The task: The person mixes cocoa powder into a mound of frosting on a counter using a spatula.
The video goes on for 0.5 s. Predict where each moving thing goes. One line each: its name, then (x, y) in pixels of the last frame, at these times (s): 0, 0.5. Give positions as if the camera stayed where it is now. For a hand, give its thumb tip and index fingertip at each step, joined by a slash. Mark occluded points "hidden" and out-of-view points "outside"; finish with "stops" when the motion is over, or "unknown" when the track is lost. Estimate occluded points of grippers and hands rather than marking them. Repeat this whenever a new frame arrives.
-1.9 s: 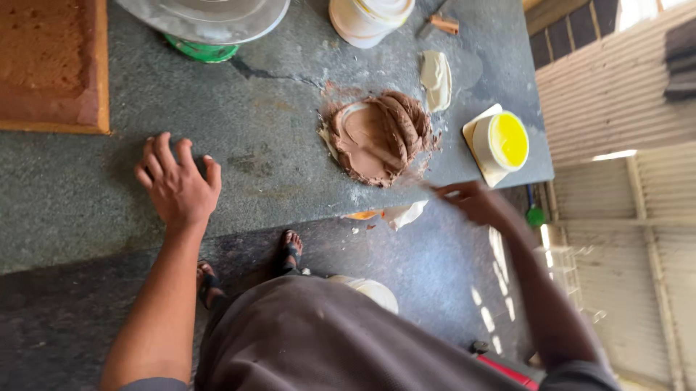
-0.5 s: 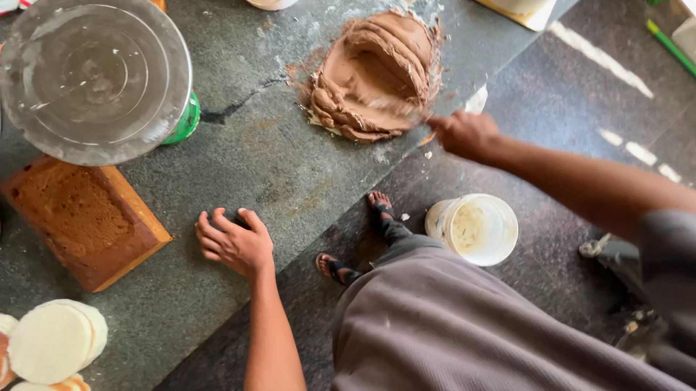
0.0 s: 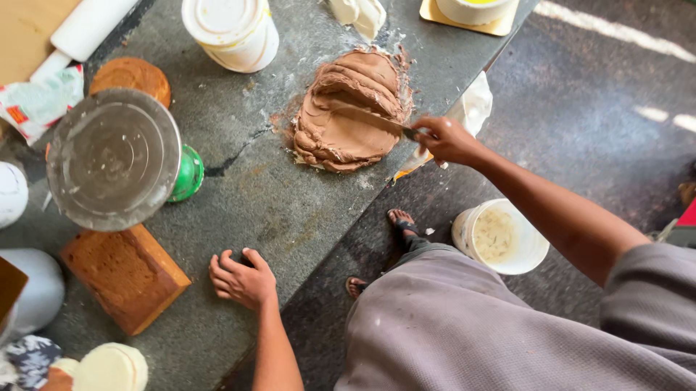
long metal spatula with dark green handle: (389, 125) (434, 87)
right hand: (419, 137)/(411, 135) (457, 115)/(453, 95)

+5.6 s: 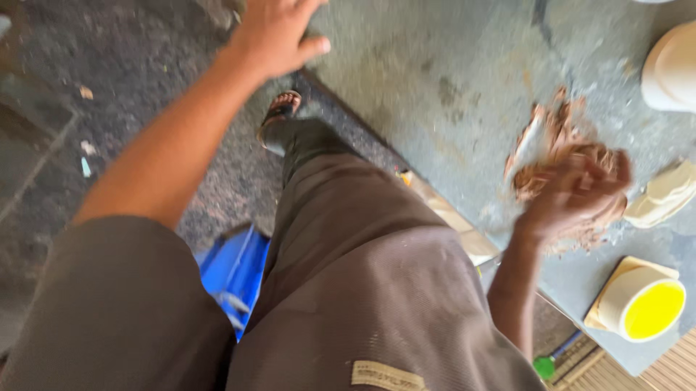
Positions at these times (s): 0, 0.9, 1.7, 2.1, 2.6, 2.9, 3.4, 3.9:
right hand: (586, 165)/(635, 156) (526, 262)/(559, 276) (309, 282)/(350, 294) (273, 327)/(275, 343) (294, 332)/(287, 350) (305, 339)/(300, 358) (359, 344)/(357, 362) outside

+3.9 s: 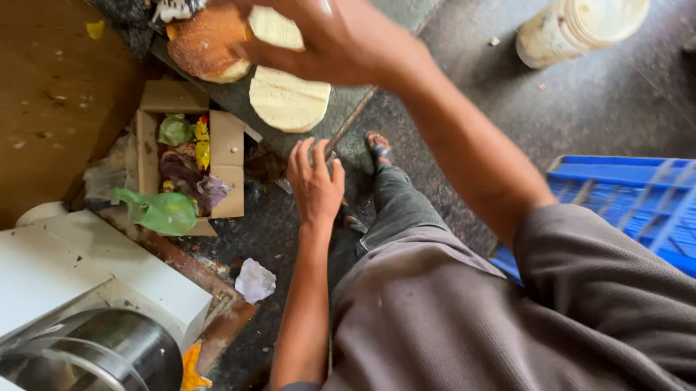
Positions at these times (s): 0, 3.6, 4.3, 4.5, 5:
left hand: (336, 159)/(324, 140) (526, 30)/(528, 6) outside outside outside
right hand: (260, 53)/(242, 19) (573, 308)/(623, 328) (584, 66)/(614, 60) outside outside

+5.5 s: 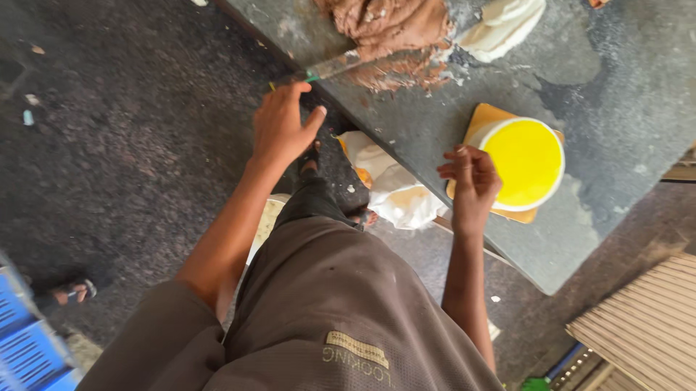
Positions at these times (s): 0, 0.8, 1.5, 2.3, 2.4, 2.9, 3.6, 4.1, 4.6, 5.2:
left hand: (322, 112)/(307, 88) (620, 191)/(620, 179) (642, 174)/(629, 148) (666, 184)/(642, 161) (664, 181)/(637, 159) (613, 217)/(579, 199) (626, 216)/(589, 201) (479, 307)/(456, 297) (385, 270)/(370, 259) (266, 155)/(258, 147)
right hand: (460, 154)/(454, 151) outside/(694, 231) outside outside outside outside outside (645, 228)/(627, 211) (477, 263)/(458, 244) (361, 178)/(351, 155)

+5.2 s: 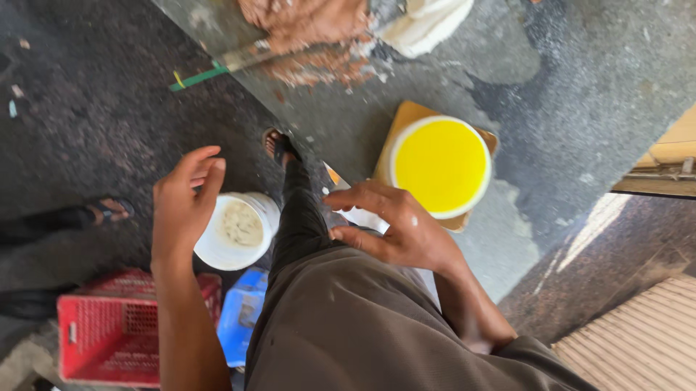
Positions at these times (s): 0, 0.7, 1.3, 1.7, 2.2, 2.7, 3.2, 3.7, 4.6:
long metal spatula with dark green handle: (248, 56) (248, 56) (248, 56) (291, 70) outside (263, 39) (327, 94) outside (296, 21)
mound of chocolate frosting: (307, 20) (307, 20) (307, 20) (307, 20) outside outside (339, 5) outside outside
left hand: (220, 161)/(213, 147) outside outside outside outside outside outside outside outside
right hand: (334, 240)/(326, 205) (205, 2)/outside (312, 53)/(318, 62) (319, 80)/(333, 97) (237, 41)/(250, 60) (281, 88)/(293, 69) (310, 127)/(336, 118) (276, 39)/(297, 21) (295, 57)/(314, 57)

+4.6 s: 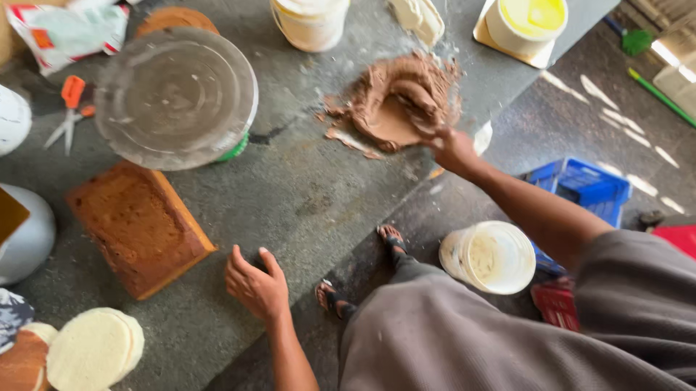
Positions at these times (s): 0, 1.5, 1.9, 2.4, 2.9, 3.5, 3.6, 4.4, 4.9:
long metal spatula with dark green handle: (426, 128) (430, 117) (432, 139) (444, 133) (468, 136) (466, 146) (464, 137) (404, 136) (367, 186)
mound of chocolate frosting: (402, 100) (399, 97) (406, 101) (412, 98) (408, 103) (392, 81) stops
left hand: (260, 252)/(232, 249) (260, 257)/(241, 255) (262, 255)/(243, 254) (266, 252)/(246, 250) (276, 245)/(256, 243) (265, 252)/(244, 253) (262, 251)/(241, 253) (283, 225)/(270, 229) (279, 214)/(264, 217)
right hand: (426, 149)/(425, 135) (433, 122)/(431, 122) (429, 135)/(429, 132) (453, 139)/(455, 134) (460, 137)/(459, 130) (473, 159)/(468, 149) (475, 149)/(471, 138) (437, 118)/(424, 110) (392, 153)/(384, 151)

